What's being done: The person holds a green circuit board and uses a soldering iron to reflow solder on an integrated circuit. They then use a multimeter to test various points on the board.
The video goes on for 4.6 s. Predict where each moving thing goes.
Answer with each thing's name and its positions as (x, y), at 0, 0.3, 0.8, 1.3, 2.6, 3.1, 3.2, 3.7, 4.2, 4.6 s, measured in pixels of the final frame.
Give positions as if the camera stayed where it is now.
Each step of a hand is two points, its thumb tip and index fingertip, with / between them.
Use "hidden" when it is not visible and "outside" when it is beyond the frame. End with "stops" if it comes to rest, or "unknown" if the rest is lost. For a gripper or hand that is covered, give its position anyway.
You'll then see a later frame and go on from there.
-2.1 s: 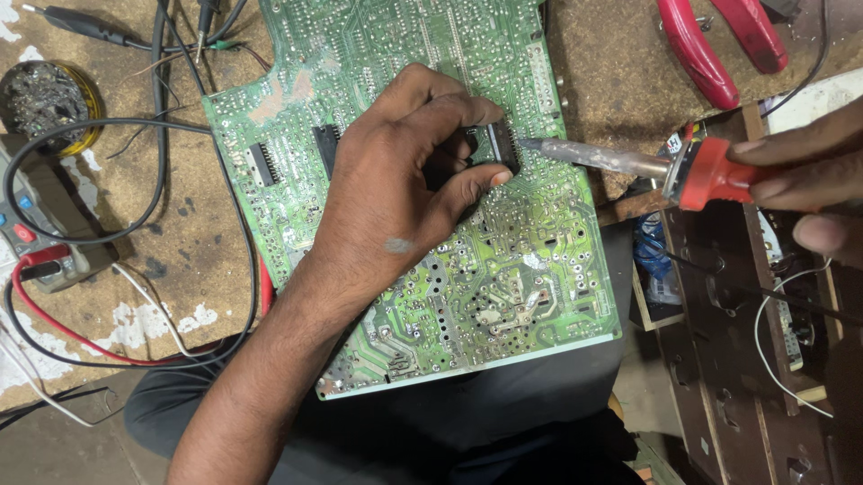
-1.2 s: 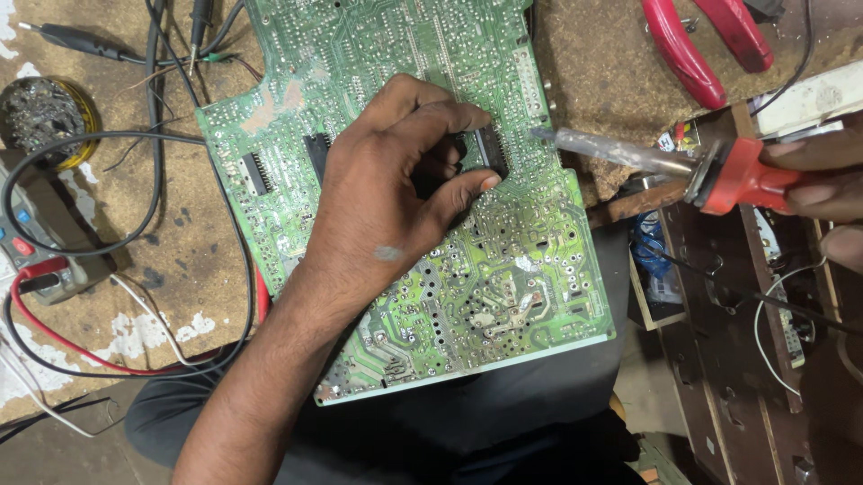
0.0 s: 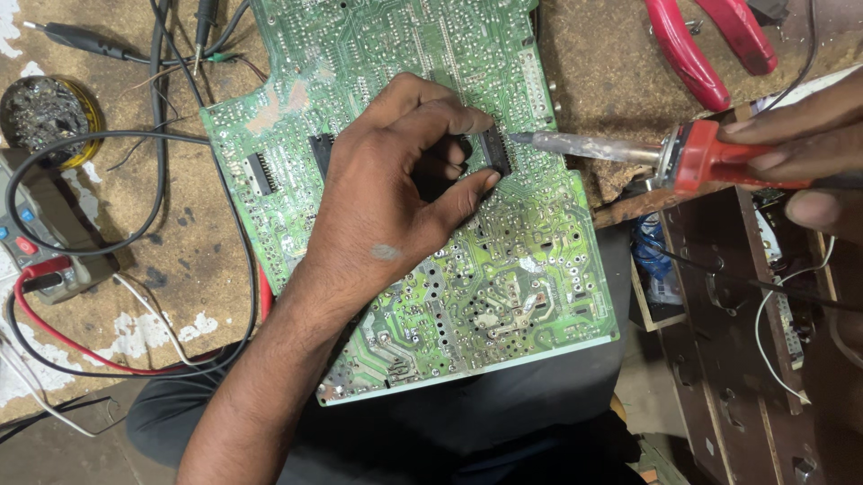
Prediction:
red-handled soldering iron: (694, 156) (697, 157) (695, 167) (698, 166) (694, 171) (711, 176) (743, 170) (699, 167) (711, 163) (709, 169)
right hand: (784, 205)/(750, 172) (768, 207)/(732, 171) (782, 224)/(745, 190) (783, 211)/(745, 177) (784, 223)/(748, 196) (788, 235)/(754, 203) (806, 229)/(772, 198) (792, 219)/(759, 192) (799, 214)/(768, 182) (792, 217)/(767, 193)

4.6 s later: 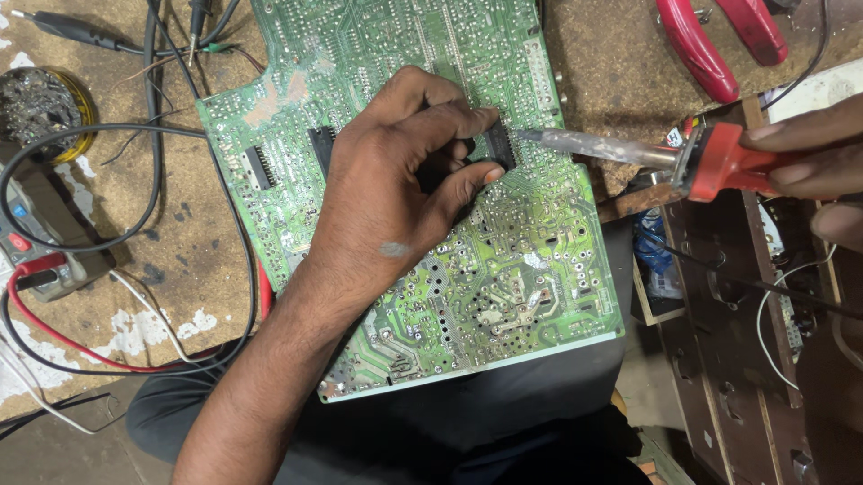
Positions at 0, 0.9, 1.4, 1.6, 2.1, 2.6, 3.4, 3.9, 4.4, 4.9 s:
red-handled soldering iron: (715, 162) (700, 151) (846, 88) outside outside outside stops
green circuit board: (426, 168) (435, 171) (434, 175) (433, 175) (435, 180) (435, 180) (382, 204) (389, 194) stops
left hand: (504, 179)/(496, 126) (506, 179)/(497, 125) (507, 189)/(497, 99) (502, 185)/(497, 81) (466, 153)/(477, 61) (256, 198)/(235, 138) (218, 197)/(190, 168) outside (247, 358)/(197, 358) (216, 383)/(227, 359)
right hand: (799, 210)/(774, 187) (781, 173)/(751, 134) unknown

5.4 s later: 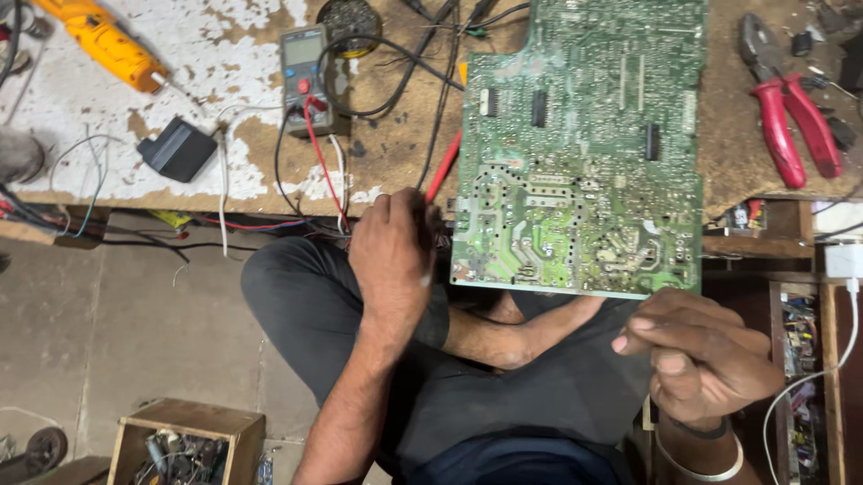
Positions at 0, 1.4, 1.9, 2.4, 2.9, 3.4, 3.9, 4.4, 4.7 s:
green circuit board: (587, 143) (597, 144) (602, 140) (599, 143) (599, 144) (595, 134) (607, 138) (606, 139) (604, 131)
red multimeter probe: (444, 167) (688, 160) (646, 149) (641, 148) (634, 149) (621, 143) stops
left hand: (432, 208)/(417, 201) (528, 155)/(467, 61) (517, 147)/(487, 70) (513, 145)/(525, 102) (515, 141)/(535, 140) (512, 137)/(533, 136) (519, 135)/(538, 133) (513, 139)/(534, 136) (509, 140)/(531, 134)
right hand: (670, 352)/(645, 318) (628, 145)/(610, 135) (571, 154)/(564, 147) (569, 148)/(564, 143) (563, 152)/(557, 148) (571, 145)/(563, 138) (571, 146)/(568, 141) (565, 150)/(559, 144) (562, 147)/(558, 139)

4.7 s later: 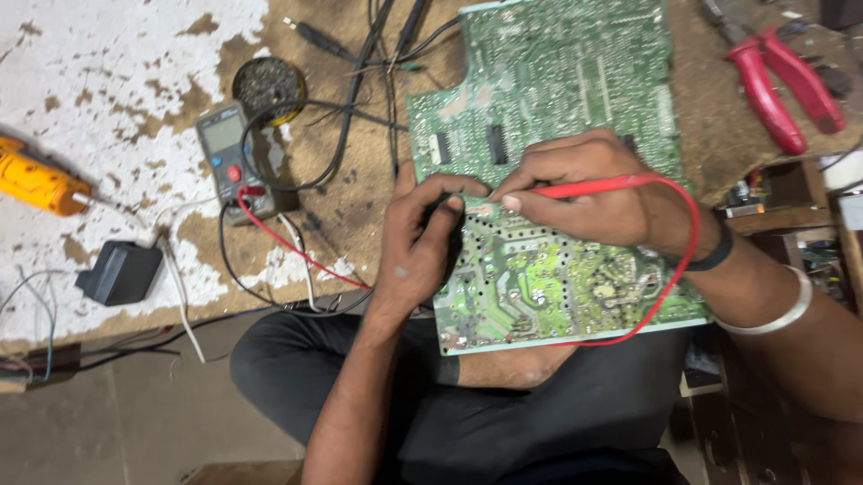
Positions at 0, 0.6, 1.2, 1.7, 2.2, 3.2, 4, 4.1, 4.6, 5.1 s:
green circuit board: (553, 166) (542, 183) (556, 170) (560, 174) (549, 166) (537, 180) stops
left hand: (454, 204)/(476, 192) (452, 205)/(475, 186) (454, 198)/(479, 183) (455, 199)/(482, 182) (453, 203)/(477, 184) (457, 204)/(444, 164) (454, 209)/(448, 170) stops

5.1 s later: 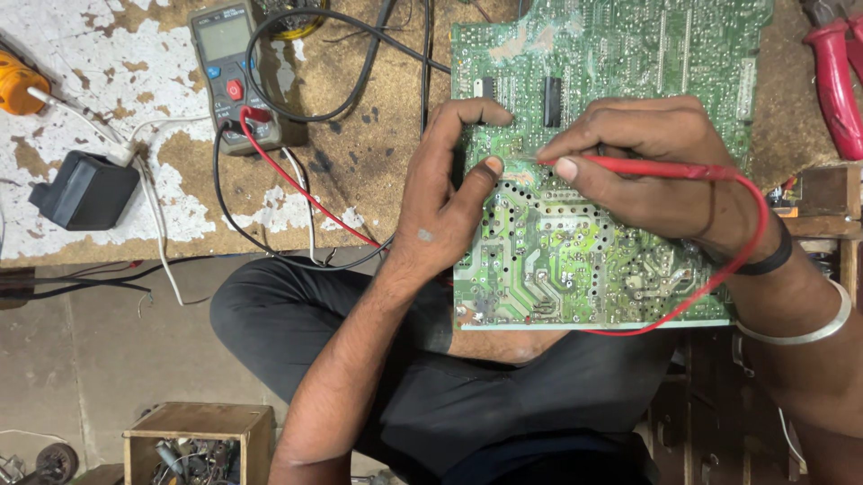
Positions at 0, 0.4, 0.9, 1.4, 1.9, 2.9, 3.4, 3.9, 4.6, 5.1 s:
red multimeter probe: (639, 167) (628, 175) (644, 164) (644, 169) (638, 181) (676, 194) (675, 191) (697, 243) (689, 247) (685, 253)
left hand: (491, 168)/(498, 118) (491, 169)/(502, 124) (491, 169)/(509, 131) (491, 169)/(508, 135) (491, 171)/(508, 136) (502, 159)/(508, 138) (512, 169)/(510, 139) stops
right hand: (560, 167)/(546, 155) (559, 169)/(545, 154) (566, 171)/(551, 160) (569, 170)/(552, 159) (566, 172)/(552, 161) (591, 191)/(580, 187) (594, 187)/(584, 188) (610, 232)/(597, 236) (597, 233)/(589, 235) (596, 236)/(590, 237)

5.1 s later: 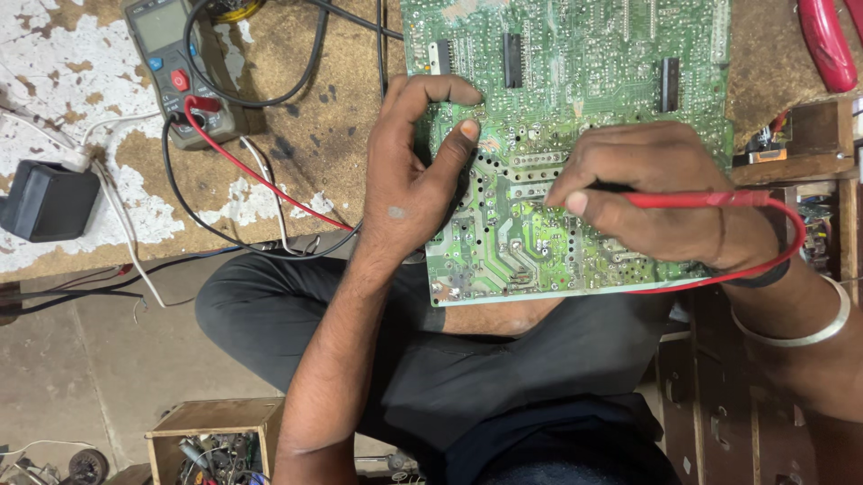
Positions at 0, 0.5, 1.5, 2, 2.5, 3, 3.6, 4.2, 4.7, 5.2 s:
red multimeter probe: (667, 199) (671, 188) (675, 194) (674, 193) (672, 196) (679, 193) (696, 183) (714, 203) (704, 207) (706, 202)
right hand: (572, 191)/(566, 193) (572, 187)/(568, 190) (577, 198)/(571, 201) (579, 196)/(571, 199) (578, 197)/(567, 197) (584, 199)/(573, 204) (601, 184)/(590, 193) (606, 200)/(601, 213) (608, 208)/(599, 216) (617, 211)/(601, 217)

